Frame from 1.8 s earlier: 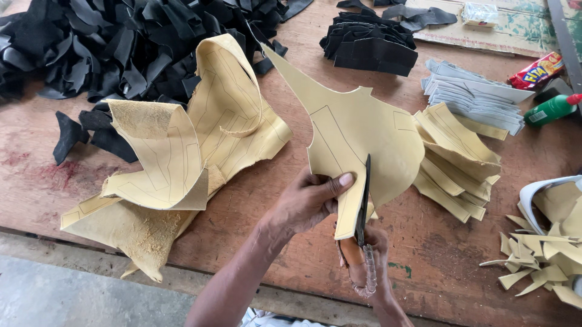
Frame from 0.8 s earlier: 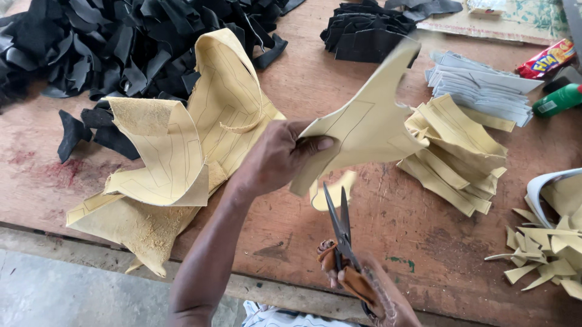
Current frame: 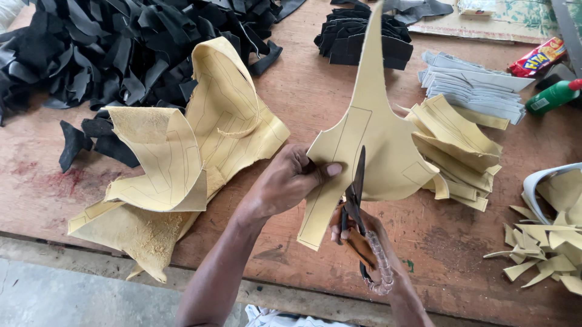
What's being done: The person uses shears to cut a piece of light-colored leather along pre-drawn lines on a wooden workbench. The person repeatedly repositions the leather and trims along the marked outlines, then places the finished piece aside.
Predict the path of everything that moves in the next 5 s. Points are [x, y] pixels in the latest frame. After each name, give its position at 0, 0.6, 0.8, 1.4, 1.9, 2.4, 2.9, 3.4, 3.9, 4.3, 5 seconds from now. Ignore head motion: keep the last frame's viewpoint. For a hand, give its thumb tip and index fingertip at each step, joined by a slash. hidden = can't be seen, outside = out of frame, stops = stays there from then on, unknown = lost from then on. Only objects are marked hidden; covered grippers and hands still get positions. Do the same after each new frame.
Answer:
large shears with wrapped handles: [356, 216] [360, 212] [362, 210] [365, 208] [366, 210] [362, 216] [361, 219] [358, 224] [367, 220] [365, 221] [370, 228]
cream leather piece with long traced outline: [346, 163] [346, 158] [348, 158] [350, 156] [349, 159] [344, 174] [345, 177] [343, 182] [351, 195] [350, 199] [351, 214]
left hand: [341, 171]/[340, 174] [342, 167]/[346, 171] [343, 167]/[349, 171] [347, 166]/[350, 173] [345, 170]/[351, 173] [343, 162]/[347, 149] [341, 159]/[345, 143] [340, 157]/[345, 154] [349, 163]/[358, 161] [349, 163]/[358, 158] [353, 162]/[361, 164]
right hand: [337, 232]/[335, 224] [342, 225]/[345, 225] [345, 225]/[344, 222] [349, 223]/[347, 226] [348, 220]/[345, 223] [357, 230]/[348, 225] [368, 239]/[349, 233] [343, 234]/[341, 239] [355, 228]/[348, 221] [370, 240]/[347, 228] [354, 220]/[345, 223]

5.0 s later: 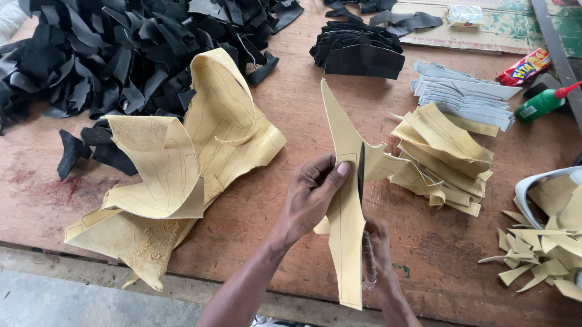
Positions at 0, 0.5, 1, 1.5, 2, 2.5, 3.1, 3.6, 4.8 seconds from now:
large shears with wrapped handles: [366, 234] [362, 229] [351, 229] [357, 221] [361, 223] [385, 245] [387, 252] [384, 256] [336, 210]
cream leather piece with long traced outline: [346, 220] [340, 227] [283, 207] [269, 212] [271, 206] [311, 214] stops
narrow cream leather strip: hidden hidden [329, 173] [329, 173] [329, 173] [329, 173] [329, 173] [329, 173] [314, 200]
triangular cream leather piece with pointed tip: hidden hidden [382, 183] [374, 199] [374, 199] [374, 199] [363, 144] [316, 164] [316, 164]
left hand: [347, 168]/[356, 171] [347, 170]/[355, 177] [328, 162]/[334, 160] [331, 183]/[338, 173] [329, 179]/[331, 169] [306, 168]/[312, 173] [337, 142]/[332, 129] [297, 143]/[299, 143] [306, 160]/[311, 158]
right hand: [350, 226]/[341, 229] [357, 235]/[343, 236] [335, 249]/[332, 246] [343, 239]/[340, 238] [359, 234]/[344, 231] [369, 252]/[367, 254] [372, 256]/[366, 260] [367, 266]/[364, 261] [324, 215]/[325, 223]

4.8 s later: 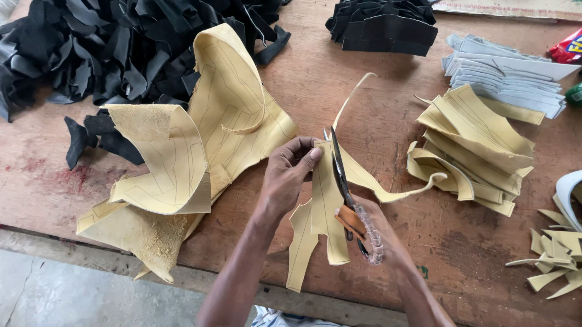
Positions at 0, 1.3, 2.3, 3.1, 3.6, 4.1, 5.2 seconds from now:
large shears with wrapped handles: [349, 202] [411, 254] [413, 274] [408, 234] [408, 225] [400, 259] [372, 231]
cream leather piece with long traced outline: [303, 238] [307, 255] [464, 184] [449, 187] stops
narrow cream leather strip: [326, 200] [319, 216] [485, 171] [454, 168] stops
triangular cream leather piece with pointed tip: [356, 171] [356, 171] [356, 171] [356, 171] [377, 147] [368, 145] [335, 212]
left hand: [319, 150]/[324, 148] [316, 237]/[309, 221] [464, 169]/[488, 166] [344, 206]/[341, 197] [363, 176]/[371, 179] [384, 166]/[383, 163] [360, 190]/[349, 174]
right hand: [337, 207]/[337, 214] [396, 261]/[389, 254] [411, 270]/[385, 262] [392, 240]/[384, 238] [394, 224]/[386, 228] [382, 273]/[377, 272] [358, 256]/[356, 239]

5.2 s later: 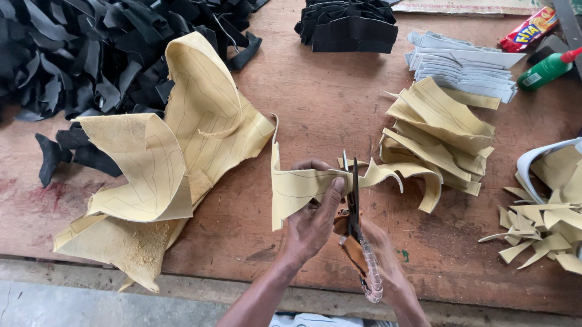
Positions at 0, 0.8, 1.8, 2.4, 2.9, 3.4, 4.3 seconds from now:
large shears with wrapped handles: [355, 223] [370, 236] [388, 200] [372, 245] [357, 237] [358, 236] [359, 232]
triangular cream leather piece with pointed tip: [296, 189] [283, 185] [279, 186] [269, 156] [276, 125] [276, 124] [283, 126]
left hand: [338, 182]/[327, 168] [323, 178]/[323, 174] [306, 222]/[312, 205] [318, 223]/[313, 196] [327, 197]/[313, 156] [327, 193]/[318, 162] [330, 185]/[325, 157]
right hand: [343, 248]/[341, 233] [375, 234]/[361, 238] [382, 206]/[375, 207] [363, 260]/[359, 259] [347, 252]/[353, 256] [347, 253]/[353, 253] [346, 242]/[342, 245]

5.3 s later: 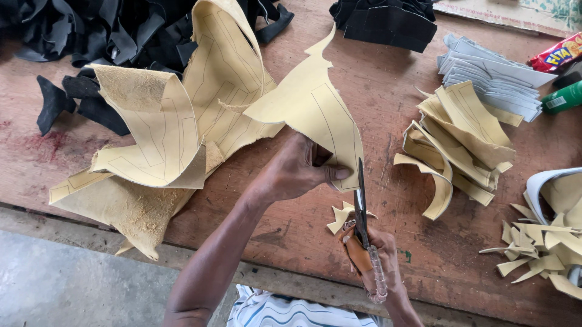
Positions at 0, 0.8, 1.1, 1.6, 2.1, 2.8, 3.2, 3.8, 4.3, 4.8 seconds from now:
triangular cream leather piece with pointed tip: [310, 107] [296, 90] [306, 91] [303, 92] [305, 93] [305, 94] [310, 96] [307, 101] [306, 108] [310, 112]
left hand: [343, 176]/[342, 150] [339, 155]/[328, 134] [342, 163]/[332, 136] [343, 159]/[336, 140] [342, 162]/[335, 138] [341, 154]/[337, 139] [348, 165]/[344, 158] [351, 163]/[349, 160] [352, 165]/[353, 161] [346, 163]/[342, 159]
right hand: [354, 237]/[343, 237] [345, 239]/[339, 239] [342, 234]/[337, 236] [343, 228]/[338, 231] [349, 232]/[340, 230] [342, 230]/[335, 229] [342, 219]/[336, 219] [343, 217]/[339, 223] [359, 232]/[340, 226] [343, 227]/[333, 224]

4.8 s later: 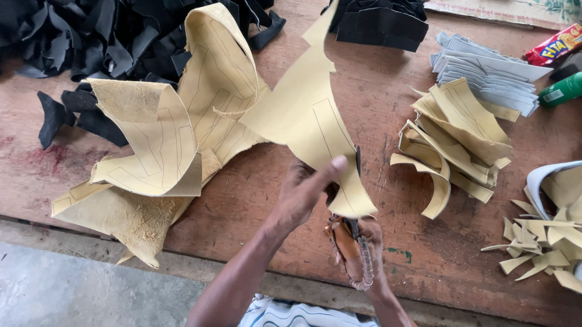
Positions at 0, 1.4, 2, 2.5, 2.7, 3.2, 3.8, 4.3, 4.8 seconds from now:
large shears with wrapped handles: [353, 225] [358, 213] [358, 213] [359, 214] [358, 215] [356, 217] [355, 221] [363, 215] [365, 217]
triangular cream leather piece with pointed tip: [305, 116] [323, 112] [320, 112] [320, 113] [320, 113] [320, 118] [322, 116] [333, 144] [328, 124]
left hand: [343, 166]/[339, 161] [340, 175]/[340, 161] [340, 174]/[339, 156] [341, 177]/[335, 155] [340, 176]/[333, 151] [341, 180]/[329, 153] [337, 160]/[339, 157] [343, 167]/[345, 166] [342, 164]/[339, 158]
right hand: [343, 230]/[333, 227] [347, 231]/[348, 235] [346, 226]/[343, 231] [347, 227]/[342, 228] [345, 222]/[341, 227] [362, 240]/[339, 230] [345, 226]/[337, 230] [345, 217]/[338, 217] [346, 220]/[339, 218]

